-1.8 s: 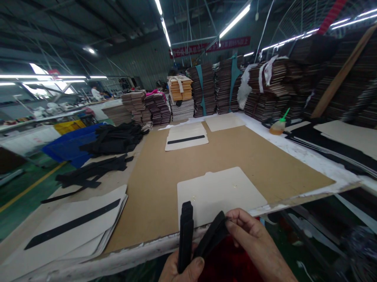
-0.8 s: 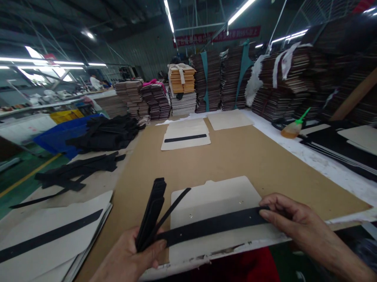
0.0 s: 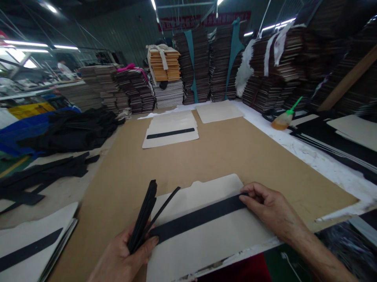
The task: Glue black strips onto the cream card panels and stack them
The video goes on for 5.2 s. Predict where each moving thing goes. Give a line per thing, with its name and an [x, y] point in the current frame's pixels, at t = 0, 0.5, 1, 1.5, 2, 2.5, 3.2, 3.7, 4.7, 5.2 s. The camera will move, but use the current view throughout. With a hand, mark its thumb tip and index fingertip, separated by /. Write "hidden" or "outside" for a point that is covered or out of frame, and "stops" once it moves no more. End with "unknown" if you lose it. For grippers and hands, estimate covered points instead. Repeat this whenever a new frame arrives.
bundle of black strips: [143, 219] [142, 220] [144, 221] [146, 223] [149, 222] [150, 221] [154, 219] [153, 219] [170, 248] [149, 235]
black strip: [199, 217] [198, 217] [199, 217] [202, 218] [204, 217] [202, 217] [203, 216] [203, 216] [201, 219] [189, 213]
right hand: [241, 195]/[240, 195] [240, 195]/[239, 195] [240, 195]/[239, 196] [240, 201]/[240, 198] [243, 202]/[244, 198] [241, 200]/[241, 199] [240, 201]/[240, 199] [240, 200]/[240, 200] [250, 218]/[229, 208] unknown

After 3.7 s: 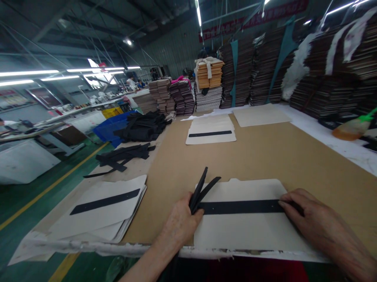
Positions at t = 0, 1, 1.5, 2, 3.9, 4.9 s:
bundle of black strips: [197, 197] [210, 223] [198, 205] [184, 184] hidden [243, 156]
black strip: [240, 207] [238, 209] [230, 198] [220, 185] [209, 138] [209, 138]
cream card panel: [244, 215] [244, 215] [244, 215] [227, 187] [209, 140] [209, 140]
cream card panel: [260, 116] [260, 116] [260, 116] [260, 116] [254, 116] [274, 154]
left hand: [199, 210]/[199, 203] [195, 227]/[214, 213] unknown
right hand: [281, 203]/[281, 204] [292, 224]/[267, 209] unknown

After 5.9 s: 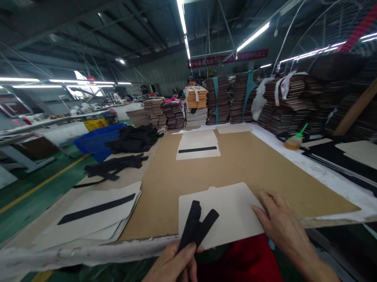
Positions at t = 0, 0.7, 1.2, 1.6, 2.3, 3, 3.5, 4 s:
bundle of black strips: [191, 231] [205, 234] [205, 235] [189, 233] [170, 220] [171, 207] [177, 200] hidden
black strip: hidden [219, 228] [224, 230] [220, 254] [220, 239] [219, 220] [217, 209] [216, 211]
left hand: [195, 239]/[201, 249] [208, 245]/[216, 257] [208, 245]/[216, 257] [207, 260]/[206, 255] [184, 248]/[181, 246] [187, 226]/[182, 221] [191, 212]/[185, 214] unknown
right hand: [258, 206]/[257, 195] [234, 234]/[227, 212] [237, 234]/[236, 229] [254, 239]/[248, 242] [259, 231]/[257, 222] [255, 210]/[254, 210] [249, 201]/[250, 201] [250, 198]/[250, 199]

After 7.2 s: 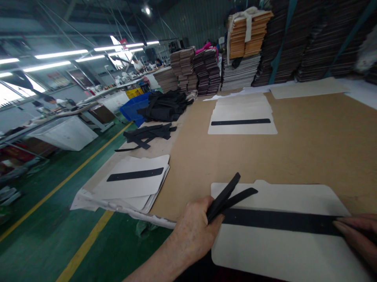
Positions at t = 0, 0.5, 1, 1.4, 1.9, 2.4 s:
bundle of black strips: [220, 203] [222, 202] [224, 201] [234, 233] [232, 208] [229, 177]
cream card panel: [282, 229] [282, 229] [282, 229] [282, 229] [282, 229] [272, 180]
black strip: [277, 221] [276, 221] [279, 221] [272, 218] [272, 201] [271, 179]
left hand: [220, 216]/[220, 216] [219, 215]/[218, 216] [217, 215]/[220, 211] [208, 231]/[240, 213] unknown

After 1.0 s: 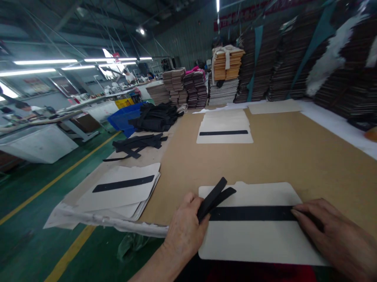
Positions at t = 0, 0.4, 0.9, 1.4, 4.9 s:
bundle of black strips: [210, 202] [218, 232] [215, 206] [211, 178] [231, 173]
cream card panel: [256, 221] [256, 221] [256, 221] [245, 179] [221, 137]
black strip: [252, 213] [246, 212] [243, 195] [239, 176] [222, 135]
cream card panel: [274, 107] [274, 107] [274, 107] [274, 107] [322, 152]
left hand: [204, 216]/[206, 212] [195, 232]/[224, 213] unknown
right hand: [295, 213]/[291, 210] [319, 236]/[276, 209] unknown

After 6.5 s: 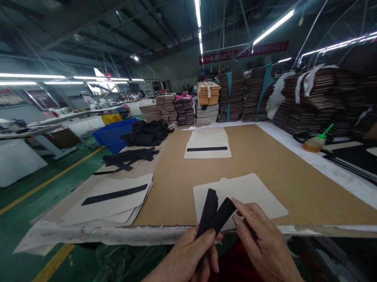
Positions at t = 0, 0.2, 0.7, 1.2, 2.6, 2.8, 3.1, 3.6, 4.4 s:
bundle of black strips: [208, 222] [206, 220] [202, 223] [188, 217] [192, 190] [193, 190] [193, 191] stops
black strip: [222, 217] [220, 218] [224, 239] [232, 234] [228, 195] [227, 198] [228, 196] [230, 198] [231, 198]
left hand: [214, 227]/[220, 238] [210, 221]/[218, 232] [224, 259]/[218, 246] [200, 247]/[201, 241] [208, 199]/[200, 201] unknown
right hand: [238, 221]/[230, 201] [241, 227]/[234, 210] [248, 233]/[242, 240] [275, 220]/[276, 225] [259, 185]/[260, 189] [260, 185]/[260, 189] [259, 186]/[259, 190] [259, 190]/[260, 193] [259, 191]/[262, 193]

